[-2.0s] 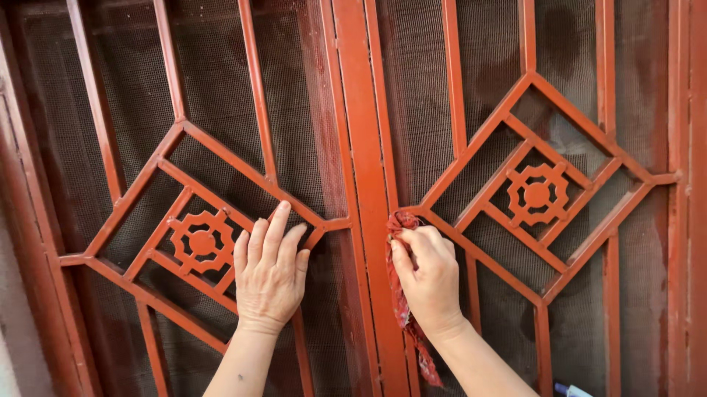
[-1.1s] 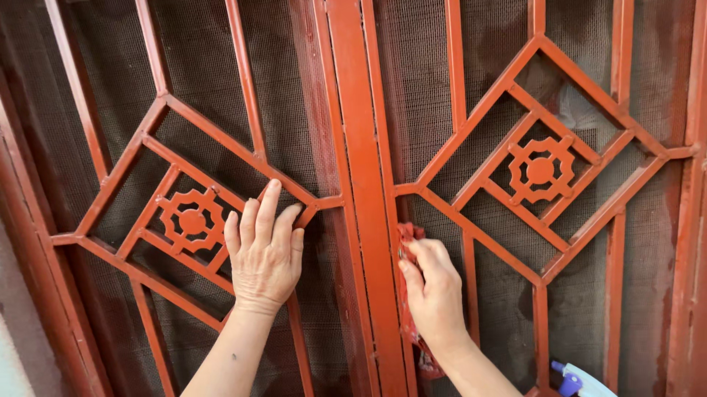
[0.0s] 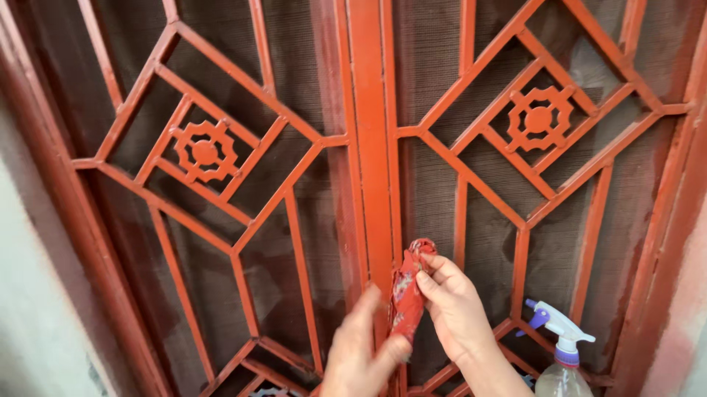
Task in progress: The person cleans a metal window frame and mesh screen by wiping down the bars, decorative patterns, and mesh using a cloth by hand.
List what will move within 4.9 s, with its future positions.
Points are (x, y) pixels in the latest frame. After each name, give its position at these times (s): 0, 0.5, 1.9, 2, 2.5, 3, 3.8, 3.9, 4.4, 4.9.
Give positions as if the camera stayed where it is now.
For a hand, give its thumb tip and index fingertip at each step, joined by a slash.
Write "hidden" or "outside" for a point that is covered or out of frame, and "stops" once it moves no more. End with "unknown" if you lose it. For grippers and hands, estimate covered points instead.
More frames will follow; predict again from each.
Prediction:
red patterned cloth: (408, 292) (649, 67) (355, 180) (354, 179) (370, 269) (350, 194) (353, 288) (338, 249) (303, 176) (305, 224)
left hand: (403, 337)/(374, 286) (324, 353)/(336, 337) (352, 188)/(349, 170) (361, 199)/(346, 175) (360, 289)/(360, 260) (383, 224)/(356, 194) (356, 307)/(355, 287) (341, 269)/(343, 256) (308, 201)/(295, 165) (294, 253)/(308, 223)
right hand: (424, 274)/(419, 260) (519, 134)/(524, 118) (377, 205)/(378, 171) (382, 209)/(382, 175) (386, 212)/(384, 182) (388, 215)/(389, 183) (378, 218)/(380, 186) stops

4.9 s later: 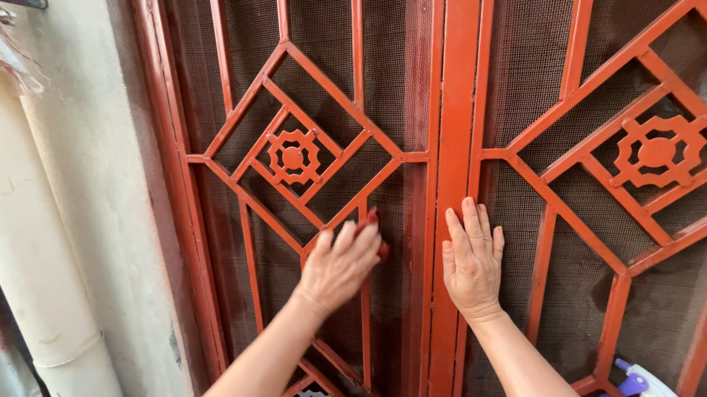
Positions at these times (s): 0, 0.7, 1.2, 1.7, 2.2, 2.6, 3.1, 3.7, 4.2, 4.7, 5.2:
red patterned cloth: (371, 234) (364, 253) (360, 237) (361, 262) (361, 300) (363, 329) (354, 354) (288, 358) (274, 347) (258, 300) (287, 256)
left hand: (357, 261)/(375, 233) (382, 289)/(375, 260) (372, 270)/(371, 242) (372, 294)/(371, 264) (371, 330)/(372, 301) (371, 363)/(373, 331) (359, 371)/(372, 352) (280, 392)/(294, 396) (270, 329)/(289, 313) (235, 300)/(267, 290) (210, 267)/(209, 232)
right hand: (446, 241)/(450, 210) (447, 242)/(451, 210) (447, 244)/(450, 212) (450, 245)/(454, 217) (449, 253)/(453, 223) (447, 259)/(453, 229) (442, 260)/(449, 232) (322, 321)/(323, 295) (279, 345)/(289, 323) (250, 335)/(263, 308) (277, 279)/(282, 253)

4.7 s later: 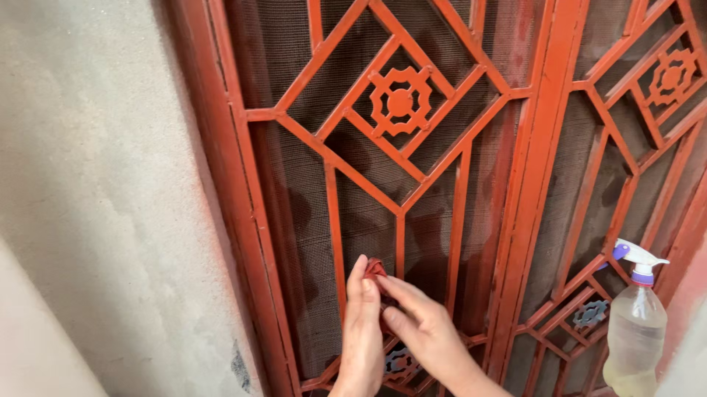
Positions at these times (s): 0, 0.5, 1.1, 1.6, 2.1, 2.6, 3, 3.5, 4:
red patterned cloth: (374, 272) (417, 214) (401, 235) (402, 260) (403, 252) (399, 291) (358, 263) (331, 211) (343, 275)
left hand: (361, 278)/(369, 261) (326, 249)/(308, 209) (319, 265)/(311, 230) (319, 267)/(312, 234) (310, 261)/(308, 240) (308, 260)/(306, 244) (304, 260)/(305, 239) (297, 255)/(299, 234) (300, 256)/(301, 236)
right hand: (387, 309)/(378, 280) (408, 242)/(408, 213) (392, 257)/(388, 230) (401, 280)/(387, 253) (385, 276)/(388, 244) (410, 317)/(391, 286) (372, 282)/(355, 258) (323, 235)/(314, 203) (321, 315)/(328, 272)

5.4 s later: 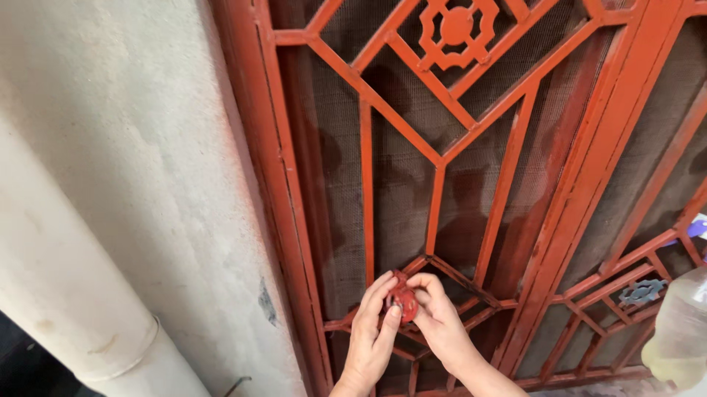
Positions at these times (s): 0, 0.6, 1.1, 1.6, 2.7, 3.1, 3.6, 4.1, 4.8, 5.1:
red patterned cloth: (402, 298) (420, 253) (404, 270) (408, 273) (420, 279) (435, 257) (454, 262) (460, 270) (469, 280) (453, 299)
left hand: (397, 304)/(395, 281) (425, 258)/(421, 243) (409, 284)/(403, 261) (413, 284)/(406, 261) (424, 287)/(417, 267) (447, 286)/(454, 247) (453, 288)/(462, 254) (465, 300)/(477, 269) (475, 308)/(481, 278) (464, 324)/(463, 295)
right hand: (406, 299)/(403, 288) (447, 265)/(458, 228) (442, 263)/(449, 232) (447, 265)/(450, 235) (529, 216)/(542, 188) (530, 220)/(530, 193) stops

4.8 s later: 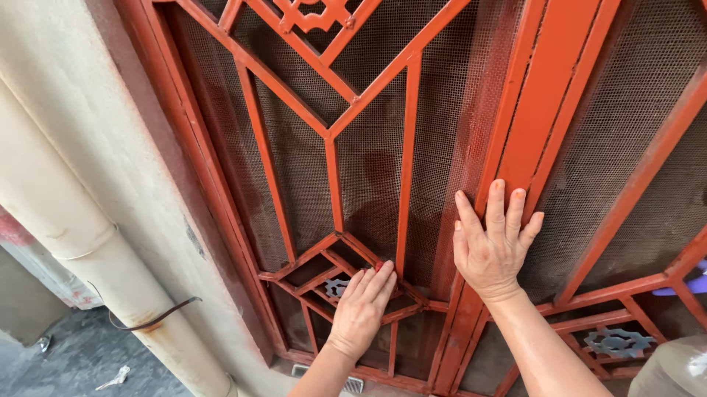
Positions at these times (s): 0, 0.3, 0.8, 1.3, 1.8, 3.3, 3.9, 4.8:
red patterned cloth: (379, 268) (367, 284) (331, 262) (356, 290) (360, 305) (313, 284) (309, 287) (303, 294)
left hand: (377, 297)/(391, 269) (369, 310)/(379, 282) (332, 284)/(345, 256) (372, 316)/(383, 286) (350, 320)/(359, 297) (306, 298)/(312, 273) (301, 298)/(311, 276) (296, 302)/(303, 282)
right hand: (459, 220)/(460, 194) (460, 221)/(459, 195) (460, 222)/(458, 196) (460, 220)/(458, 195) (461, 222)/(459, 196) (338, 283)/(362, 237) stops

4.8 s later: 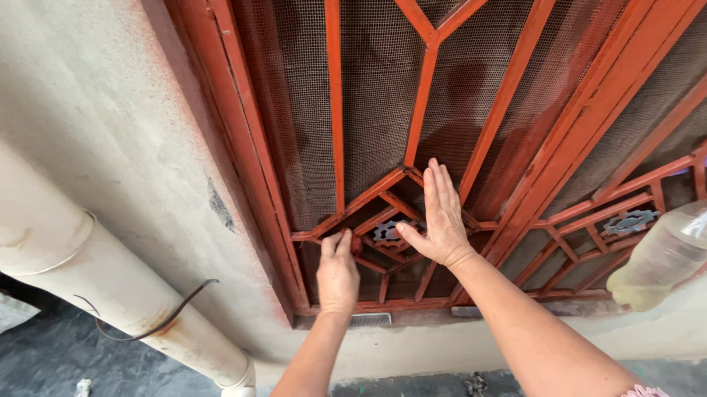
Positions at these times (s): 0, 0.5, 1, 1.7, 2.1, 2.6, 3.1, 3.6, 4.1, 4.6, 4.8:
red patterned cloth: (351, 244) (352, 239) (327, 250) (333, 227) (331, 228) (322, 236) (318, 240) (327, 232) (326, 235) (349, 249) (368, 249)
left hand: (346, 253)/(347, 231) (347, 254)/(353, 228) (325, 263)/(331, 238) (329, 244)/(335, 222) (331, 242)/(333, 223) (319, 250)/(319, 227) (315, 251)/(316, 230) (327, 249)/(329, 226) (328, 250)/(329, 228) (346, 266)/(353, 245) (357, 270)/(367, 242)

